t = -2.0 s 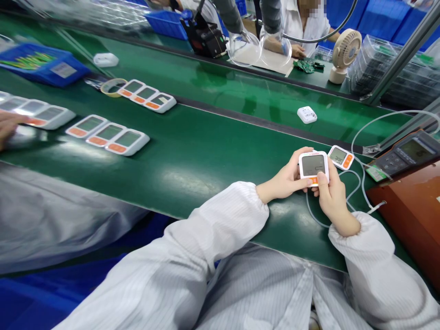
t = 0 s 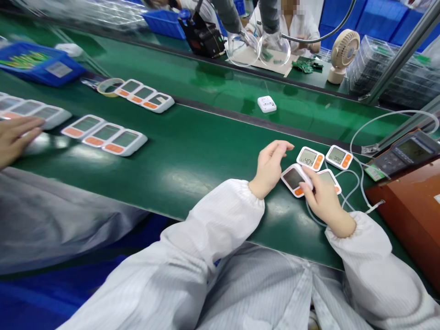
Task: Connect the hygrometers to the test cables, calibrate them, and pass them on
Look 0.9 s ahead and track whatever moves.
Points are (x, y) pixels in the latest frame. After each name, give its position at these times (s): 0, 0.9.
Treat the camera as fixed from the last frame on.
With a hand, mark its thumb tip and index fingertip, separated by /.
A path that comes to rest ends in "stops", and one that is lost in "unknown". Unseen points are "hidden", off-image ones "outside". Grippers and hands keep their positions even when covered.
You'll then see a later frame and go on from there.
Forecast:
left hand: (287, 144)/(294, 151) (297, 152)/(298, 158)

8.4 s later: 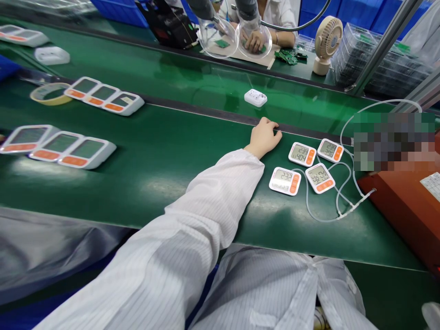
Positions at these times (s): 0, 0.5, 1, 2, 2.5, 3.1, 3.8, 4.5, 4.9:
white hygrometer with orange buttons: (285, 182) (285, 182) (285, 182) (324, 159) (302, 158) (305, 160) (274, 131) (284, 141) (284, 141)
white hygrometer with orange buttons: (320, 178) (320, 178) (320, 178) (320, 178) (320, 178) (320, 178) (318, 183) (322, 170) (311, 156)
branched translucent test tubing: (340, 198) (340, 198) (340, 198) (340, 198) (315, 208) (314, 213) (307, 218) stops
left hand: (279, 132)/(278, 127) (278, 131)/(278, 129) (282, 136)/(281, 143) (303, 151)/(311, 157) (300, 144)/(303, 153) (310, 163)/(308, 157) (277, 139)/(269, 123) (311, 170)/(313, 154) (309, 166)/(314, 151)

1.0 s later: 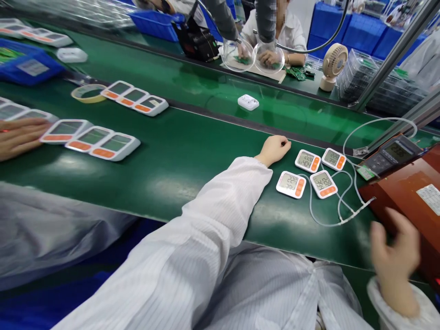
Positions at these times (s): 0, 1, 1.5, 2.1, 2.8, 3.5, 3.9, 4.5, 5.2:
white hygrometer with orange buttons: (291, 184) (328, 167) (308, 165) (310, 167) (283, 139) (292, 149) stops
white hygrometer with orange buttons: (323, 184) (323, 184) (323, 184) (323, 184) (322, 188) (327, 176) (317, 163) (307, 153) (272, 139)
branched translucent test tubing: (341, 203) (341, 203) (318, 212) (317, 218) (311, 220) (311, 220) (312, 222) (308, 213) (308, 213)
left hand: (290, 143)/(288, 150) (311, 157)/(317, 164) (308, 151)/(310, 160) (316, 168)/(314, 164) (286, 146)/(278, 132) (316, 176)/(319, 162) (315, 171)/(319, 159) (308, 160)/(309, 149) (266, 137)/(266, 142)
right hand: (371, 222)/(380, 207) (317, 174)/(340, 154) (320, 172)/(319, 159) (315, 177)/(316, 182) (317, 176)/(323, 168) unknown

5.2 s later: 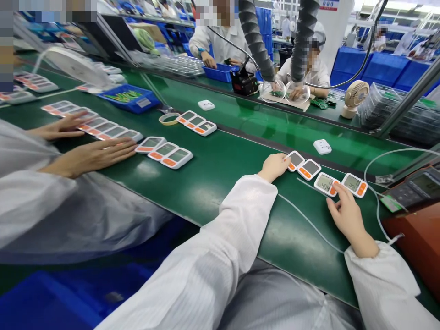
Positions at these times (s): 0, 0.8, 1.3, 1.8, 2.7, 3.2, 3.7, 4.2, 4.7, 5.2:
white hygrometer with orange buttons: (327, 184) (324, 194) (342, 185) (332, 184) (277, 148) (280, 155) stops
white hygrometer with orange buttons: (355, 185) (355, 185) (355, 185) (355, 185) (355, 185) (353, 183) (348, 184) (332, 185) (338, 190) (295, 147)
branched translucent test tubing: (323, 234) (323, 234) (323, 234) (327, 231) (334, 215) (334, 215) (334, 215) (342, 220) (347, 226) (339, 214)
left hand: (289, 158)/(289, 162) (323, 206)/(333, 189) (339, 202)/(337, 177) (330, 187)/(332, 185) (275, 151)/(276, 152) (300, 161)/(300, 157) (335, 206)/(337, 193) (330, 182)/(333, 193) (336, 203)/(333, 192) (290, 150)/(286, 146)
right hand: (330, 199)/(330, 187) (333, 193)/(331, 186) (343, 187)/(337, 187) (337, 194)/(333, 201) (338, 195)/(336, 188) (344, 190)/(358, 176) (338, 191)/(353, 181) (338, 194)/(332, 183) (338, 193)/(335, 191) (317, 206)/(318, 199)

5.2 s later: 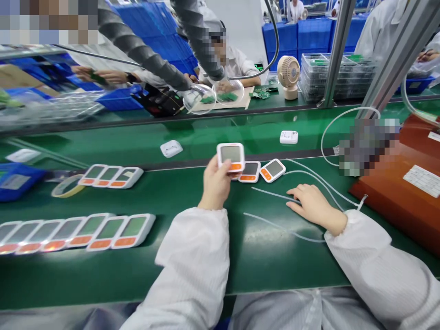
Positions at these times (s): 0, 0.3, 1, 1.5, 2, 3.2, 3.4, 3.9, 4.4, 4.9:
white hygrometer with orange buttons: (273, 171) (273, 171) (273, 171) (273, 171) (273, 171) (269, 143) (268, 126) (258, 127) stops
white hygrometer with orange buttons: (231, 169) (231, 169) (237, 165) (229, 162) (227, 132) (212, 128) stops
white hygrometer with orange buttons: (231, 157) (212, 166) (219, 162) (213, 146) (209, 133) (196, 132) stops
white hygrometer with orange buttons: (133, 230) (133, 230) (133, 230) (133, 230) (133, 230) (133, 230) (133, 230) (133, 230) (214, 216) (280, 182)
branched translucent test tubing: (302, 215) (302, 215) (295, 222) (289, 215) (285, 208) (290, 213) (289, 210) (288, 216) (296, 224) (332, 223)
left hand: (231, 161)/(230, 156) (206, 167)/(208, 165) (243, 170)/(235, 157) (234, 172)/(229, 156) (234, 135)/(222, 129) (273, 152)/(264, 142) (274, 133)/(262, 124) (254, 145)/(246, 133) (232, 213)/(220, 202) (274, 172)/(280, 167)
right hand: (288, 204)/(288, 196) (300, 189)/(301, 175) (289, 213)/(290, 216) (288, 212)/(289, 216) (287, 212)/(288, 216) (285, 213)/(288, 215) (279, 222)/(284, 218) (281, 229)/(281, 219) (281, 216)/(282, 217) (315, 182)/(305, 170)

